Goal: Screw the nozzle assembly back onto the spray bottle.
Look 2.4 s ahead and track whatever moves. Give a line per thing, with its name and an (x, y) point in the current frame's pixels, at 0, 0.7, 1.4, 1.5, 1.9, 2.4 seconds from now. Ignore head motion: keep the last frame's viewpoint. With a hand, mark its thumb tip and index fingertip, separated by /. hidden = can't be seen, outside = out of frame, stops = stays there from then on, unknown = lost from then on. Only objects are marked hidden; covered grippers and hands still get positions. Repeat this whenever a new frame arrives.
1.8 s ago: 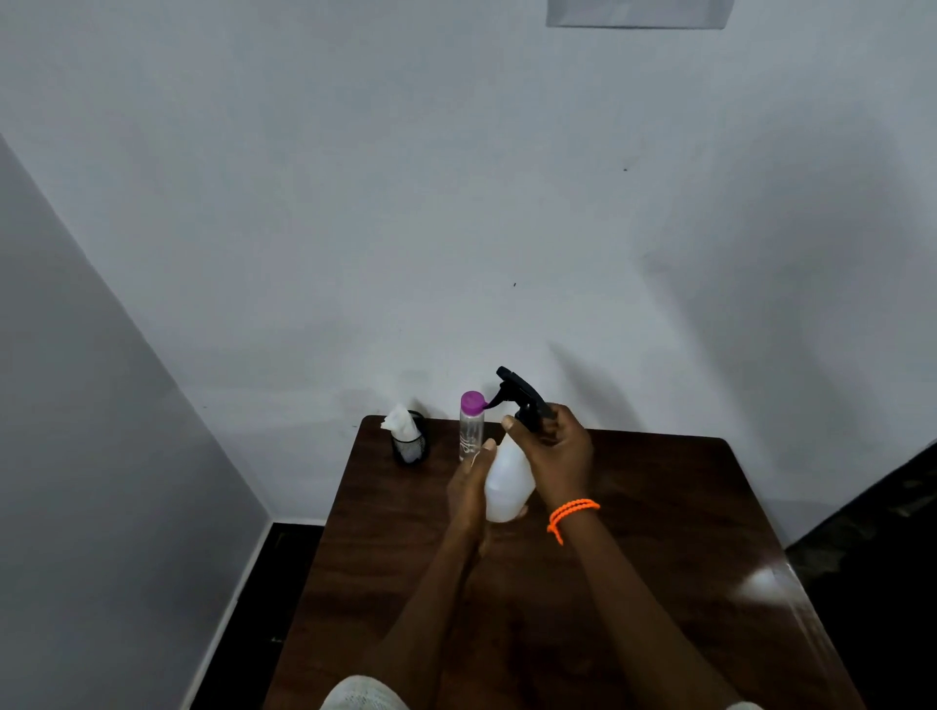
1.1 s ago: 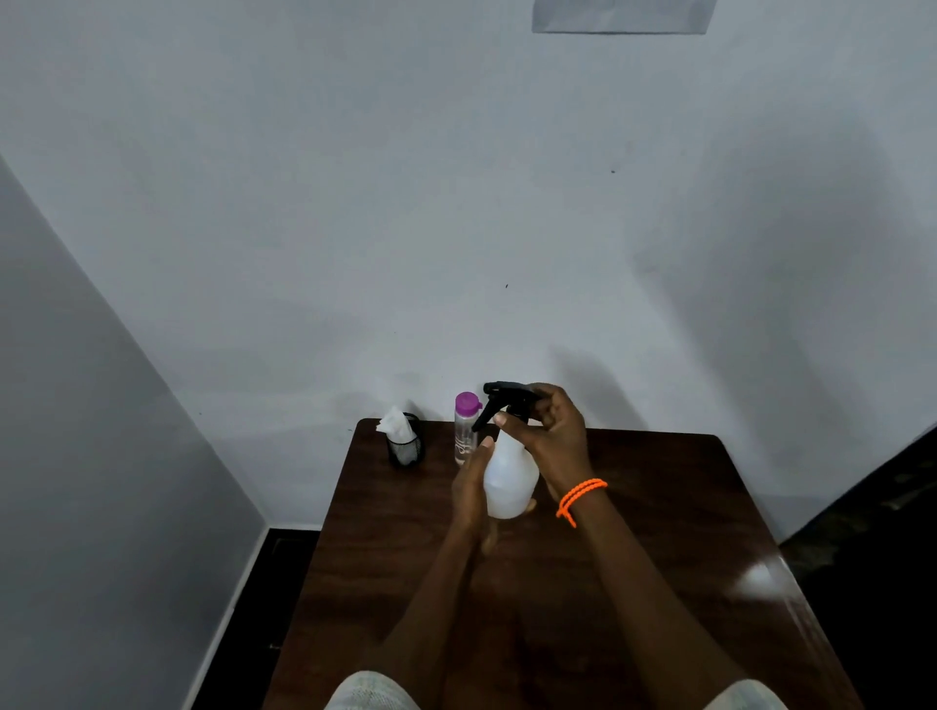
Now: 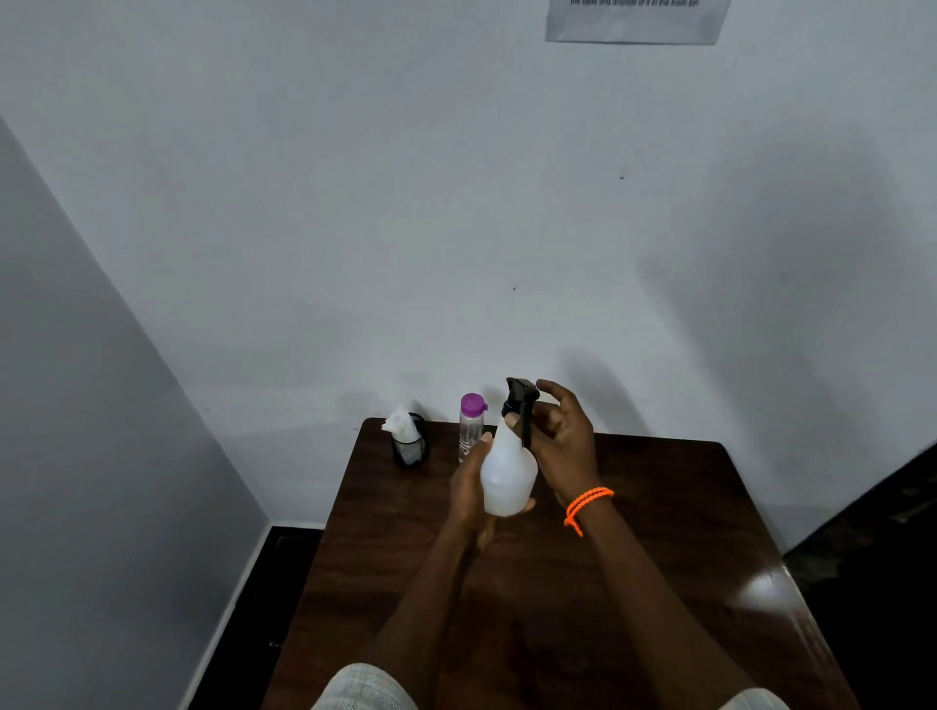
black trigger spray nozzle: (521, 400) (530, 401) (515, 391) (519, 391) (530, 390) (529, 379)
left hand: (495, 439)/(514, 450) (493, 441)/(515, 453) (480, 440)/(502, 454) (484, 436)/(499, 448) (490, 442)/(496, 449) (504, 443)/(536, 450)
right hand: (508, 421)/(534, 387) (520, 422)/(512, 396) (525, 410)/(529, 429) (492, 421)/(508, 429) (497, 408)/(519, 427) (514, 414)/(517, 405)

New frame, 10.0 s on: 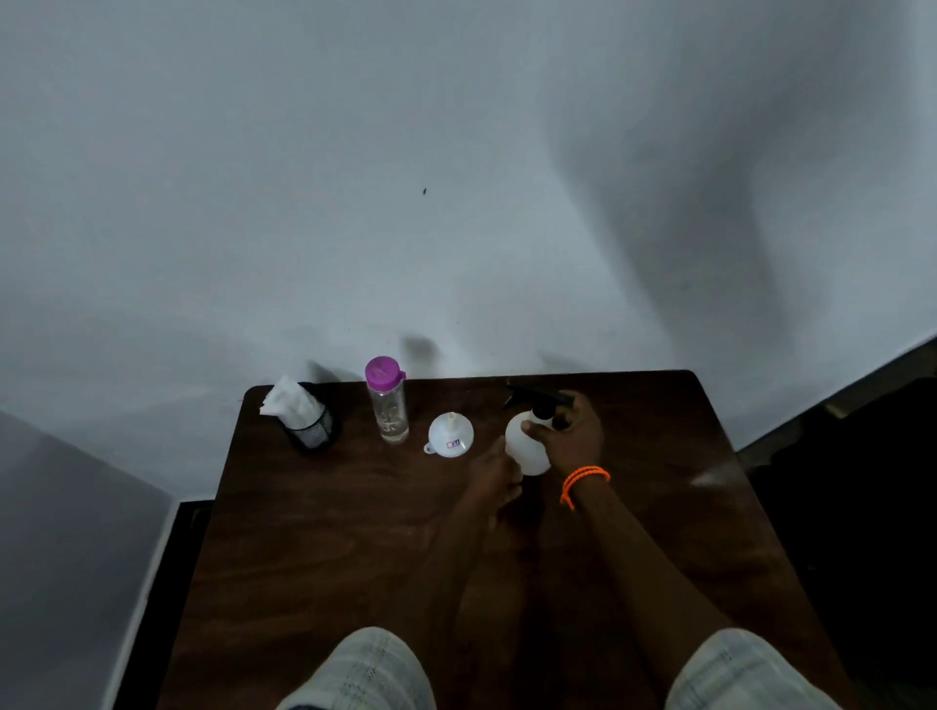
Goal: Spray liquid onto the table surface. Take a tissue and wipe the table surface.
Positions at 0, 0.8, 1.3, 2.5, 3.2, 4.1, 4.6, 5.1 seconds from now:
folded white tissue: hidden hidden hidden (283, 398) (286, 401) (284, 393) (287, 395) (282, 379)
left hand: (516, 458)/(516, 441) (476, 466)/(486, 468) (264, 446)/(277, 451) (255, 399)/(265, 404) (279, 402)/(284, 400) (288, 408)/(284, 394) (281, 404)/(276, 403) (245, 405)/(243, 416)
right hand: (523, 428)/(554, 401) (515, 441)/(553, 408) (334, 465)/(334, 461) (292, 414)/(292, 407) (304, 410)/(301, 388) (285, 391)/(290, 378) (288, 386)/(292, 395) (302, 366)/(296, 371)

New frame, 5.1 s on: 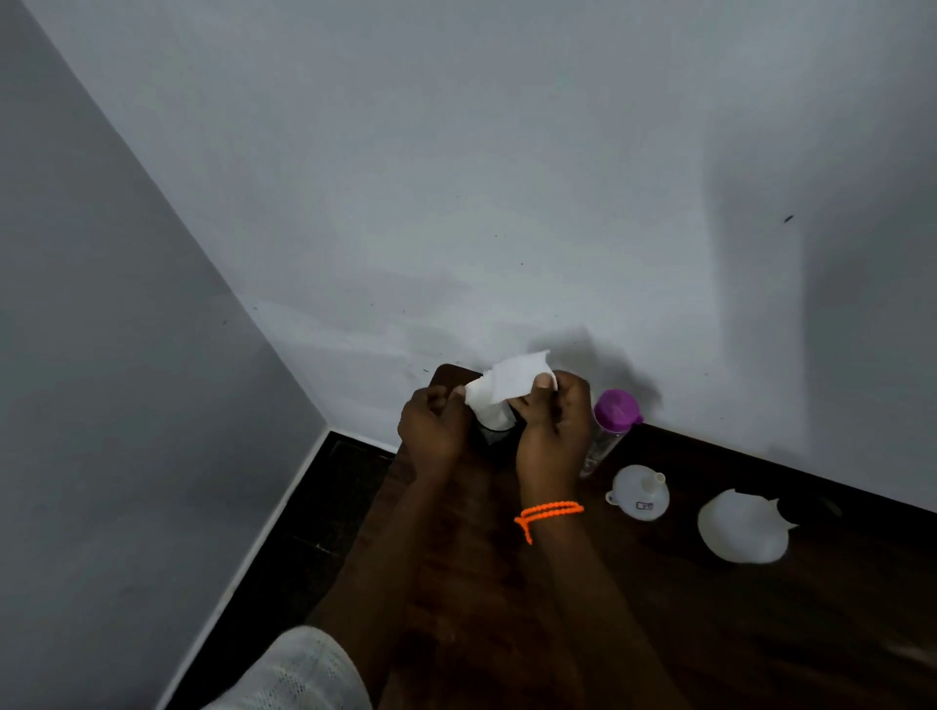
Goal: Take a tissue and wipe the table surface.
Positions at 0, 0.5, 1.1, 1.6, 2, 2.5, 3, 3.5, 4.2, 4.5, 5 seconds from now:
folded white tissue: (509, 379) (473, 466) (459, 467) (436, 476) (394, 557) (321, 705) outside (410, 629) (510, 473) (545, 489) (506, 591)
left hand: (458, 389)/(450, 398) (433, 466)/(435, 464) (445, 507)/(439, 473) (415, 508)/(419, 463) (366, 611)/(371, 557) outside outside outside/(393, 685) (484, 500)/(491, 458) (517, 517)/(525, 471) (470, 629)/(483, 575)
right hand: (548, 379)/(541, 382) (502, 474)/(512, 470) (457, 517)/(460, 500) (425, 523)/(432, 496) (387, 619)/(393, 583) outside outside (425, 701)/(427, 668) (514, 506)/(520, 473) (544, 529)/(554, 496) (509, 661)/(514, 599)

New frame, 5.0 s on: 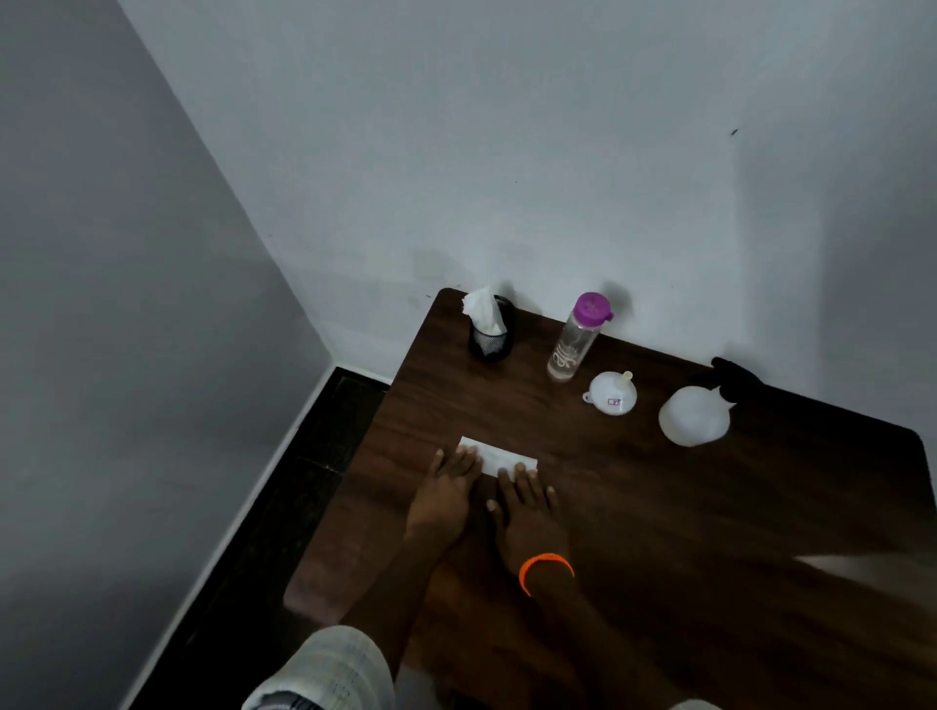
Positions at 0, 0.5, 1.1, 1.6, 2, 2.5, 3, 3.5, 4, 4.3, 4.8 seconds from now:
folded white tissue: (498, 458) (446, 580) (525, 590) (574, 461) (615, 422) (616, 501) (586, 624) (636, 658) (671, 522) (698, 475) (749, 496)
left hand: (467, 486)/(478, 449) (426, 649)/(428, 610) (512, 675)/(500, 633) (556, 487)/(552, 454) (591, 446)/(597, 413) (587, 529)/(594, 494) (563, 706)/(560, 661) outside/(599, 709) (648, 558)/(654, 515) (665, 509)/(680, 466) (716, 527)/(730, 488)
right hand: (498, 501)/(504, 467) (454, 656)/(456, 623) (541, 660)/(537, 630) (579, 501)/(577, 475) (618, 450)/(621, 427) (625, 544)/(625, 509) (600, 707)/(597, 661) outside/(653, 695) (680, 574)/(678, 552) (715, 511)/(710, 480) (768, 537)/(761, 504)

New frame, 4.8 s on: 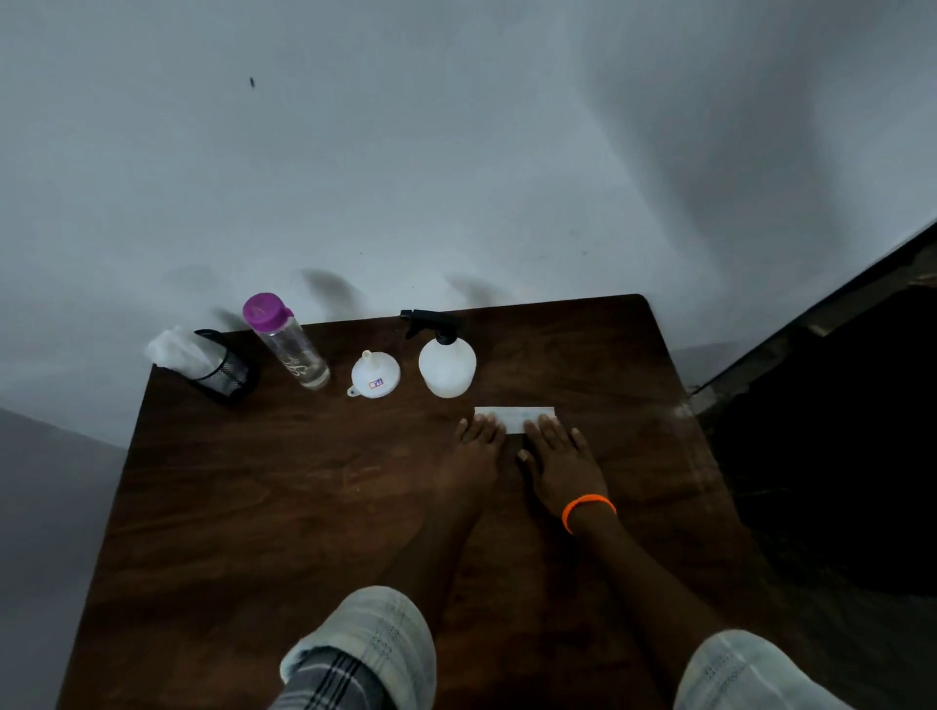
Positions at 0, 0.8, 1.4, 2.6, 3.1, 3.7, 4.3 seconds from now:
folded white tissue: (514, 419) (540, 620) (577, 536) (611, 402) (634, 544) (723, 599) (672, 426)
left hand: (498, 462)/(501, 418) outside/(522, 657) (596, 634)/(562, 602) (607, 440)/(597, 407) (643, 637)/(612, 599) (727, 671)/(704, 612) (670, 464)/(655, 427)
right hand: (528, 452)/(531, 419) (573, 699)/(567, 655) (603, 594)/(598, 573) (632, 436)/(621, 405) (655, 612)/(651, 563) (745, 646)/(733, 620) (694, 451)/(682, 425)

